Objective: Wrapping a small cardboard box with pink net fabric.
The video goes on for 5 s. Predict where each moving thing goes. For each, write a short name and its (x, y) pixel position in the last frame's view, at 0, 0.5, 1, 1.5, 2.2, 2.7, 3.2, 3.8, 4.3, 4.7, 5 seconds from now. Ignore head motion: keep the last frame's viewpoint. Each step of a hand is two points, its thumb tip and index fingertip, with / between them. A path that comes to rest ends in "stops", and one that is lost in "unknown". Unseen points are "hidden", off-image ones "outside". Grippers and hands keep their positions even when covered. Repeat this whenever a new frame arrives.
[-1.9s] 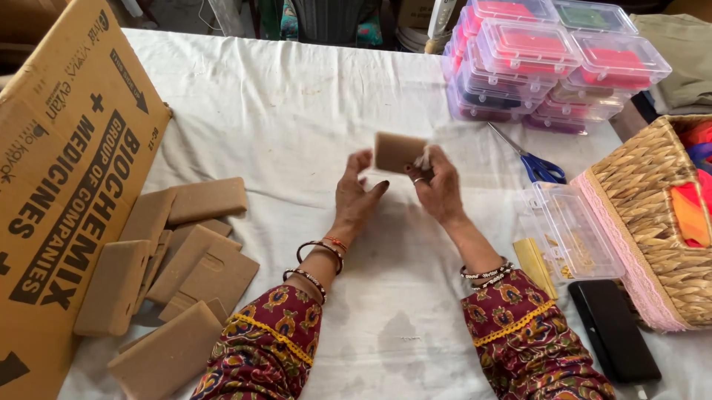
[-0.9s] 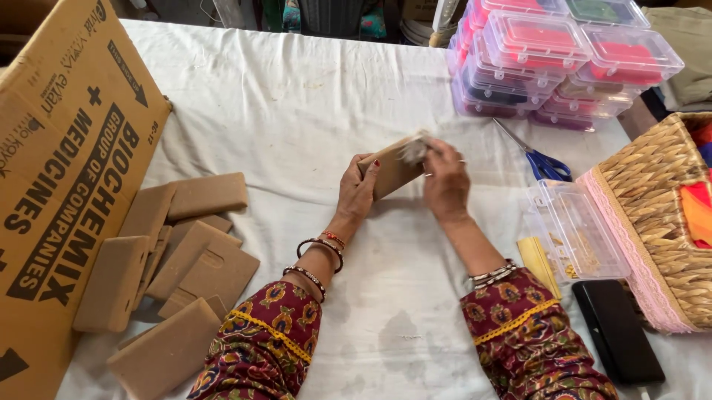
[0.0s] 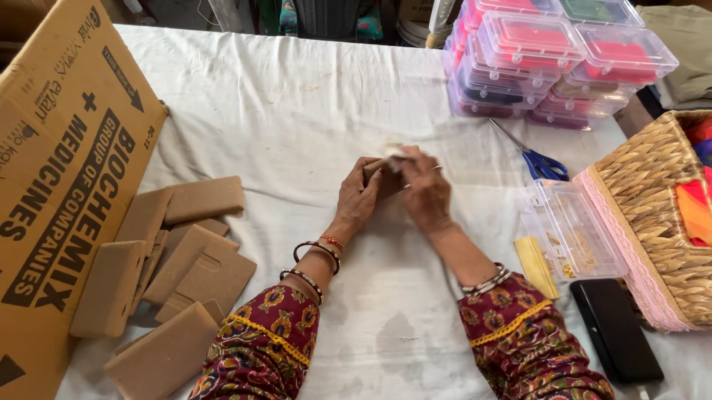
flat brown rectangular case: (386, 178) (391, 158) (388, 154) (387, 172) (391, 176) (393, 177) (395, 179) (390, 168) (397, 177) (391, 154) (390, 164)
small white cloth: (393, 154) (375, 160) (411, 175) (388, 171) (391, 165) (388, 167) (394, 167) (408, 154) (419, 152) (420, 167) (408, 164)
left hand: (381, 169)/(380, 163) (362, 157)/(367, 155) (373, 163)/(369, 159) (391, 182)/(382, 170) (399, 183)/(391, 176) (394, 184)/(390, 180) (400, 188)/(395, 175) (369, 159)/(382, 153) (379, 164)/(390, 159) (376, 166)/(372, 153) (392, 183)/(375, 140)
right hand: (412, 167)/(400, 156) (389, 176)/(384, 164) (405, 161)/(400, 154) (403, 179)/(392, 163) (400, 175)/(398, 163) (397, 172)/(390, 165) (411, 171)/(400, 166) (427, 164)/(421, 154) (432, 159)/(428, 149) (411, 159)/(406, 157) (417, 171)/(415, 155)

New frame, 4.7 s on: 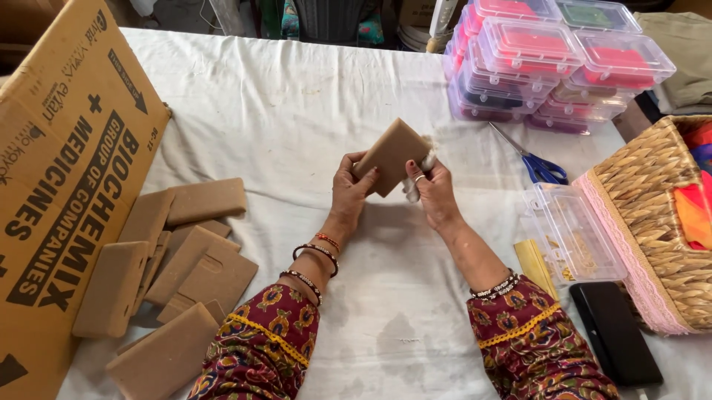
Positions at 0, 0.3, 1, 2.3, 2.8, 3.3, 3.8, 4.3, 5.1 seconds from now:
flat brown rectangular case: (392, 156) (391, 166) (395, 175) (392, 168) (399, 170) (379, 163) (380, 168) (400, 176) (390, 179)
small white cloth: (421, 169) (409, 166) (382, 163) (421, 161) (435, 160) (400, 159) (399, 158) (433, 156) (404, 163)
left hand: (377, 168)/(373, 155) (393, 184)/(376, 142) (399, 185)/(384, 179) (379, 167)/(377, 162) (383, 170)/(382, 165) (370, 161)/(369, 158) (376, 165)/(376, 161) (373, 192)/(369, 151) (385, 187)/(381, 159)
right hand: (411, 161)/(406, 158) (417, 172)/(415, 157) (394, 173)/(393, 156) (432, 171)/(428, 157) (444, 165)/(436, 153) (407, 170)/(407, 157) (409, 168)/(403, 159) (440, 162)/(440, 151) (419, 169)/(407, 160)

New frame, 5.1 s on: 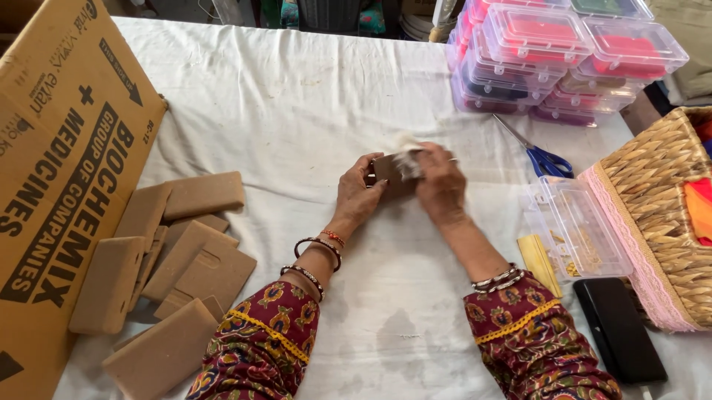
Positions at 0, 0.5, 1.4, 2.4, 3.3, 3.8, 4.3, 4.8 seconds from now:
flat brown rectangular case: (392, 174) (396, 177) (407, 170) (404, 153) (399, 173) (399, 179) stops
small white cloth: (406, 158) (412, 159) (386, 168) (377, 161) (414, 150) (423, 152) (419, 152) (418, 157)
left hand: (386, 182)/(383, 155) (392, 185)/(387, 159) (402, 189)/(391, 169) (381, 163)/(376, 151) (383, 168)/(383, 156) (387, 173)/(386, 161) stops
right hand: (421, 164)/(409, 156) (419, 159)/(415, 153) (405, 174)/(396, 165) (402, 182)/(388, 172) (430, 148)/(431, 137) (443, 168)/(433, 142) (434, 168)/(426, 148) (430, 164)/(418, 155)

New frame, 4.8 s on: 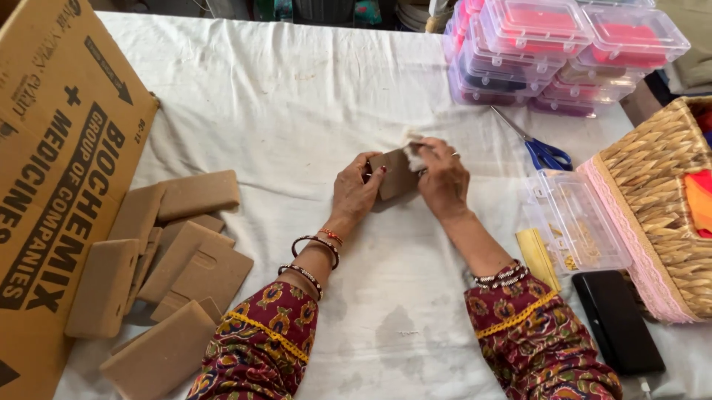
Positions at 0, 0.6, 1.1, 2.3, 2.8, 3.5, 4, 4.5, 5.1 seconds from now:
flat brown rectangular case: (394, 176) (397, 174) (397, 174) (410, 164) (411, 169) (391, 173) (405, 161) (402, 163) (391, 155)
small white cloth: (415, 152) (421, 149) (417, 148) (381, 163) (390, 159) (404, 150) (442, 139) (442, 141) (426, 143)
left hand: (384, 168)/(382, 156) (385, 169)/(383, 157) (385, 170)/(383, 157) (395, 184)/(389, 167) (398, 186)/(392, 167) (393, 175)/(388, 169) (389, 173)/(388, 162) (385, 172)/(385, 169) (374, 156)/(374, 147)
right hand: (427, 159)/(415, 150) (433, 158)/(424, 148) (428, 157)/(421, 145) (394, 162)/(393, 152) (405, 159)/(404, 154) (421, 161)/(414, 146) (454, 147)/(445, 131) (450, 149)/(444, 130) (438, 156)/(433, 138)

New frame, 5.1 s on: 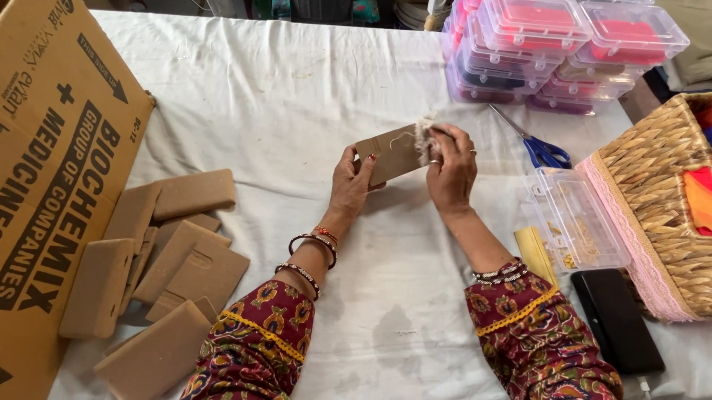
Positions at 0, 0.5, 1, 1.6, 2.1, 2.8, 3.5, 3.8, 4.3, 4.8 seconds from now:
flat brown rectangular case: (389, 153) (397, 158) (405, 158) (405, 155) (407, 155) (394, 161) (394, 164) (388, 166) stops
small white cloth: (424, 141) (440, 140) (436, 148) (373, 161) (370, 166) (420, 144) (418, 136) (395, 157) (388, 160) (385, 165)
left hand: (372, 155)/(372, 145) (378, 158)/(380, 147) (396, 200)/(375, 130) (379, 174)/(377, 171) (378, 176)/(376, 177) (386, 171)/(391, 158) (391, 175)/(392, 158) (391, 174)/(390, 162) (390, 175)/(386, 169) (387, 178)/(382, 169)
right hand: (436, 154)/(431, 137) (444, 152)/(441, 132) (434, 143)/(432, 137) (383, 170)/(371, 159) (382, 170)/(370, 163) (421, 143)/(420, 134) (435, 159)/(425, 136) (395, 161)/(392, 151) (396, 168)/(386, 150) (397, 169)/(379, 154)

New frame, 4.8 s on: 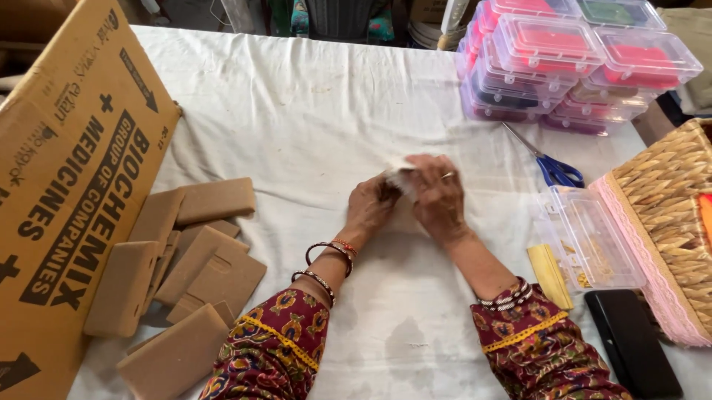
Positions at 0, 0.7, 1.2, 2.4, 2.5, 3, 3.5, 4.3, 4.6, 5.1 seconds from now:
flat brown rectangular case: (403, 181) (395, 178) (400, 183) (415, 178) (412, 178) (398, 166) (414, 178) (416, 175) (415, 170) (417, 169)
small white cloth: (400, 176) (412, 161) (405, 166) (448, 157) (438, 152) (431, 150) (445, 151) (396, 175) (457, 150) (449, 151)
left hand: (402, 189)/(396, 180) (384, 163)/(393, 161) (398, 175)/(401, 170) (411, 190)/(403, 168) (408, 184)/(405, 167) (386, 166)/(386, 158) (407, 183)/(406, 166) (413, 196)/(405, 179) (407, 184)/(405, 171) (410, 186)/(408, 179)
right hand: (412, 180)/(395, 165) (421, 175)/(412, 159) (422, 178)/(406, 163) (454, 167)/(445, 145) (450, 166)/(442, 144) (448, 170)/(438, 147) (455, 168)/(447, 143) (414, 177)/(404, 167) (462, 165)/(458, 143) (443, 156)/(442, 142)

